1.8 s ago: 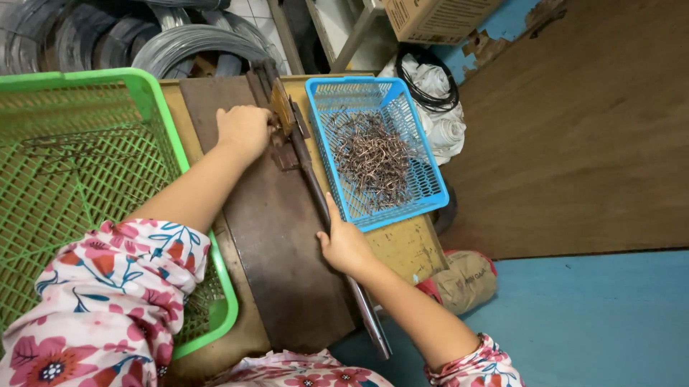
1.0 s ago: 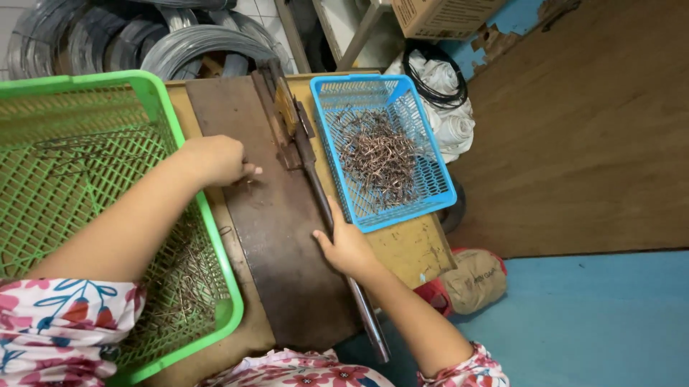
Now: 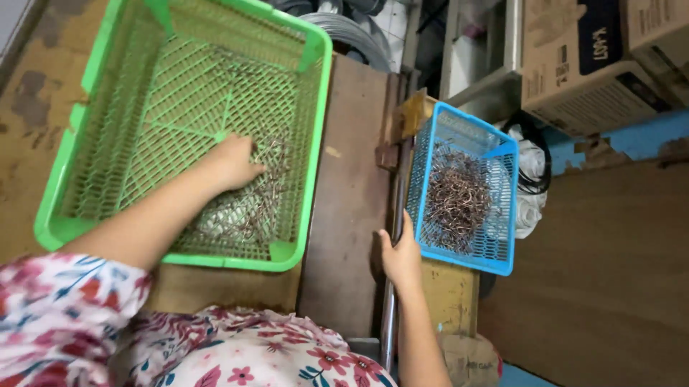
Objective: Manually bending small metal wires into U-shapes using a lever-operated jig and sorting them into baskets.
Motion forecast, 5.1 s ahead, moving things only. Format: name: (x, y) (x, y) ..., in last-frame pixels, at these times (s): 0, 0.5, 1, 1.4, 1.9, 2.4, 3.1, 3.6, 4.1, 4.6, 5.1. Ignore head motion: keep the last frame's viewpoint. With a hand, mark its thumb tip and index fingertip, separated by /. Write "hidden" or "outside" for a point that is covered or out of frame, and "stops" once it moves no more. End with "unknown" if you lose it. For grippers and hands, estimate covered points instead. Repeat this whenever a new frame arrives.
metal jig lever: (397, 224) (400, 223) (399, 219) (417, 226) (418, 220) (419, 218) (405, 223) (400, 234) stops
bent copper wire piece: hidden hidden (299, 132) (378, 144) (391, 136) (391, 134) (402, 140) (414, 144) (414, 144) (414, 144) (398, 139)
left hand: (266, 170)/(253, 152) (263, 153)/(258, 151) (302, 150)/(297, 119) (367, 148)/(367, 143) (381, 137)/(377, 131) (378, 140)/(381, 132) (382, 144)/(387, 134) (455, 242)/(460, 206) (449, 248)/(455, 216) (445, 246)/(453, 214) (377, 139)/(378, 132)
right hand: (382, 232)/(403, 210) (384, 233)/(404, 216) (383, 234)/(403, 216) (397, 238)/(418, 215) (398, 235)/(421, 213) (400, 235)/(421, 213) (395, 240)/(412, 216) (386, 237)/(392, 249) (383, 236)/(387, 253) (378, 238)/(384, 254) (387, 244)/(411, 213)

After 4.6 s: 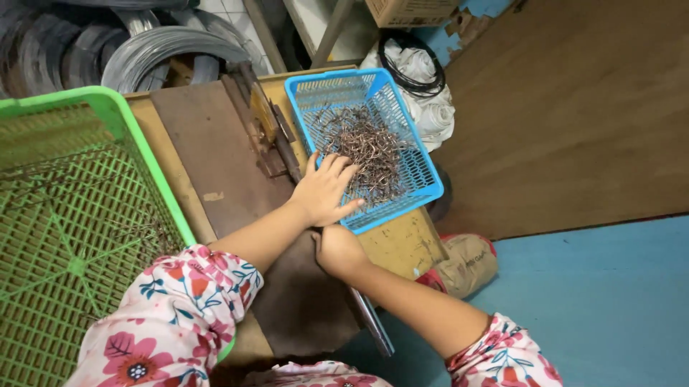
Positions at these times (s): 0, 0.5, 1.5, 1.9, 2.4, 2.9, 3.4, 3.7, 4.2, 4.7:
bent copper wire piece: (267, 140) (254, 136) (226, 225) hidden hidden hidden hidden hidden hidden hidden
bent copper wire piece: hidden hidden hidden hidden hidden hidden (65, 271) (33, 319) (97, 295) (211, 173)
left hand: (364, 204)/(356, 168) (246, 142)/(243, 133) (217, 215)/(214, 212) (246, 167)/(236, 144) (145, 232)/(115, 215) (138, 232)/(128, 243) (117, 242)/(109, 237) (131, 252)/(124, 240) (108, 227)/(123, 224) (215, 175)/(216, 172)
right hand: (309, 230)/(324, 239) (308, 240)/(313, 197) (304, 243)/(316, 198) (303, 242)/(316, 200) (307, 240)/(316, 202) (309, 232)/(318, 197) (310, 232)/(319, 198) (308, 231)/(317, 197) (309, 232)/(318, 198) (312, 232)/(323, 194)

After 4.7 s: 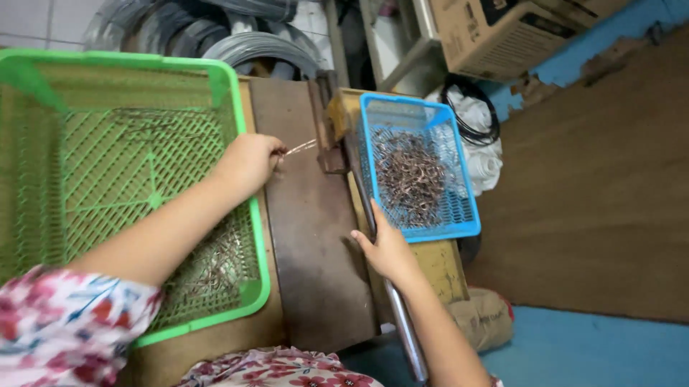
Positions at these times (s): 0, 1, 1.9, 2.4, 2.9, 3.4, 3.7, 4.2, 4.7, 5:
bent copper wire piece: (299, 148) (333, 128) (341, 127) (356, 124) (356, 124) (356, 124) (356, 124) (356, 124) (356, 124) (338, 129)
left hand: (281, 160)/(282, 157) (313, 140)/(317, 133) (322, 140)/(325, 135) (347, 142)/(344, 119) (411, 204)/(411, 170) (407, 205)/(411, 175) (406, 209)/(411, 177) (402, 208)/(408, 177) (328, 156)/(310, 128) (322, 130)/(320, 129)
right hand: (354, 232)/(371, 201) (356, 233)/(373, 200) (353, 234)/(368, 199) (349, 235)/(367, 206) (354, 229)/(369, 223) (354, 228)/(367, 231) (355, 232)/(368, 233) (354, 231)/(367, 229) (357, 232)/(370, 194) (356, 234)/(366, 194)

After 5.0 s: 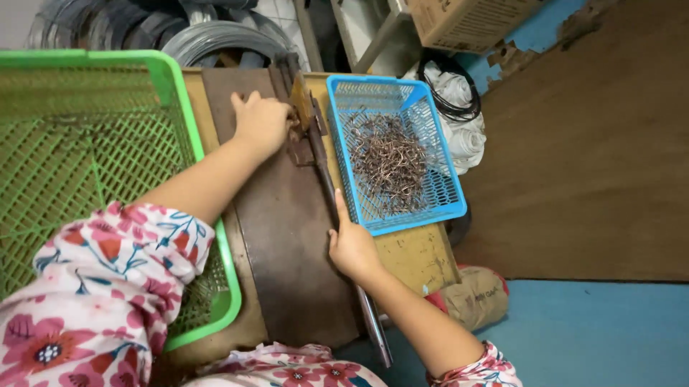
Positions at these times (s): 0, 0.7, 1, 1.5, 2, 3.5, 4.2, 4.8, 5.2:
metal jig lever: (333, 210) (345, 198) (340, 207) (336, 206) (345, 200) (346, 204) (343, 206) (355, 202) (352, 200)
bent copper wire piece: (293, 123) (303, 172) (281, 208) hidden hidden hidden hidden hidden hidden
bent copper wire piece: hidden hidden hidden hidden hidden (196, 222) (243, 154) (294, 130) (304, 127)
left hand: (288, 124)/(286, 122) (280, 166)/(275, 169) (259, 192)/(254, 192) (247, 129)/(200, 83) (210, 180)/(186, 194) (201, 229)/(199, 219) (227, 174)/(228, 165) (273, 134)/(272, 133) (291, 131)/(294, 127)
right hand: (331, 233)/(339, 189) (339, 231)/(352, 180) (332, 231)/(347, 190) (331, 232)/(346, 189) (337, 224)/(348, 186) (336, 223)/(347, 188) (334, 229)/(345, 190) (347, 231)/(359, 190) (346, 229)/(358, 189)

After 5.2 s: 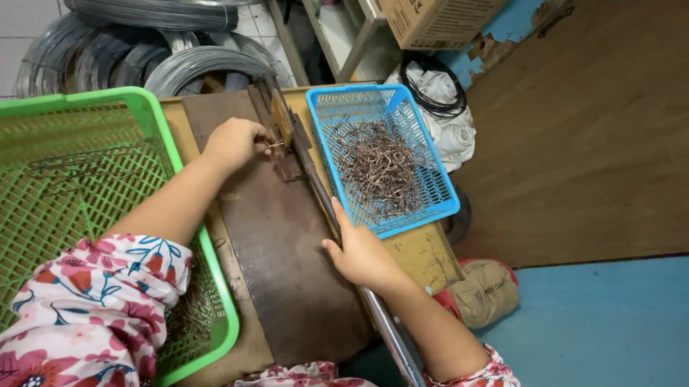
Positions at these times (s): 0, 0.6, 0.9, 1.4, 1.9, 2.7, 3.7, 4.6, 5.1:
metal jig lever: (329, 213) (327, 220) (332, 225) (332, 226) (330, 228) (324, 225) (327, 229) (330, 211) (333, 212)
bent copper wire piece: (277, 144) (285, 139) (278, 142) (278, 142) (278, 142) (276, 142) (337, 167) hidden hidden
left hand: (265, 149)/(269, 145) (267, 150)/(267, 124) (352, 185)/(352, 157) (371, 204)/(369, 171) (367, 207)/(368, 176) (264, 148)/(267, 147) (321, 148)/(316, 164) (164, 267)/(134, 223) (164, 272)/(163, 254)
right hand: (325, 244)/(334, 200) (324, 245)/(331, 202) (319, 243)/(336, 218) (323, 239)/(337, 239) (322, 240)/(335, 243) (321, 246)/(328, 203) (316, 251)/(329, 206) (324, 236)/(333, 195) (325, 228)/(330, 192)

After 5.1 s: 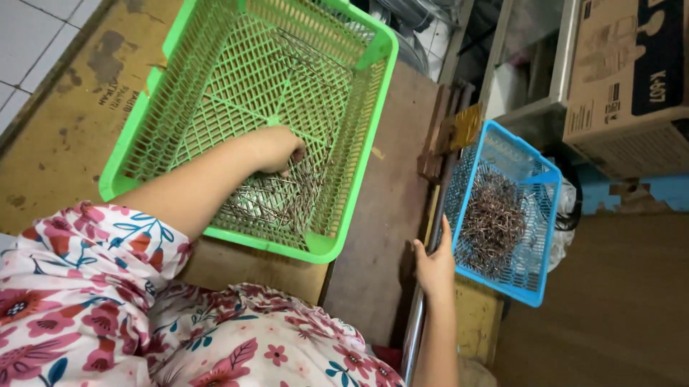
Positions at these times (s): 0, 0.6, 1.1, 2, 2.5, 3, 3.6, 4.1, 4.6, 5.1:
metal jig lever: (435, 231) (434, 235) (434, 236) (454, 236) (455, 236) (453, 235) (440, 240) (443, 242) (431, 238) (428, 239)
bent copper wire piece: hidden hidden hidden (401, 136) (428, 148) (437, 150) (462, 149) stops
left hand: (285, 177)/(293, 164) (283, 153)/(287, 155) (281, 137)/(285, 143) (393, 137)/(402, 133) (416, 148)/(422, 144) (419, 148)/(426, 140) (478, 193)/(505, 177) (495, 239)/(508, 215) (483, 240)/(501, 217) (478, 240)/(496, 216)
right hand: (419, 239)/(444, 214) (414, 243)/(442, 217) (414, 243)/(442, 217) (440, 252)/(463, 220) (441, 253)/(464, 223) (440, 254)/(463, 222) (426, 249)/(444, 236) (433, 251)/(444, 246) (422, 254)/(431, 251) (415, 254)/(430, 246)

